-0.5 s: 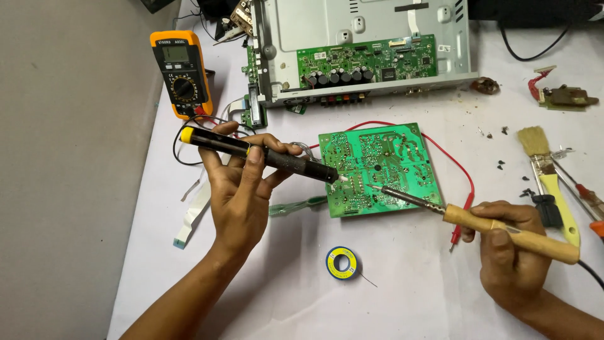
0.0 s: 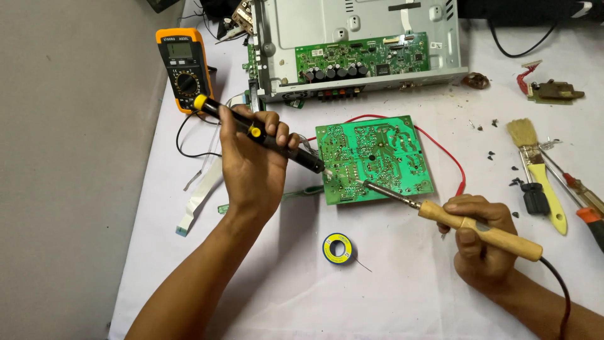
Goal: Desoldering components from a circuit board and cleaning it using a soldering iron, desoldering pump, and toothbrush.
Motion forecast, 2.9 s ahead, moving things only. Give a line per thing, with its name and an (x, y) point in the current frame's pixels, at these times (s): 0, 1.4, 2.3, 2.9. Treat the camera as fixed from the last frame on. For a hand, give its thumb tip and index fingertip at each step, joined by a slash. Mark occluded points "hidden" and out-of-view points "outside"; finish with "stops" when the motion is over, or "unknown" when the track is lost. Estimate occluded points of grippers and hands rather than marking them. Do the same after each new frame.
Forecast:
black and yellow desoldering pump: (261, 135) (249, 139) (314, 191) (252, 131)
wooden-handled soldering iron: (453, 219) (442, 198) (465, 186) (441, 195)
left hand: (221, 109)/(250, 121) (256, 132)/(256, 114) (298, 208)/(318, 189) (252, 131)/(269, 128)
right hand: (465, 231)/(459, 210) (462, 200)/(449, 189) (489, 189)/(475, 177) (462, 195)/(448, 188)

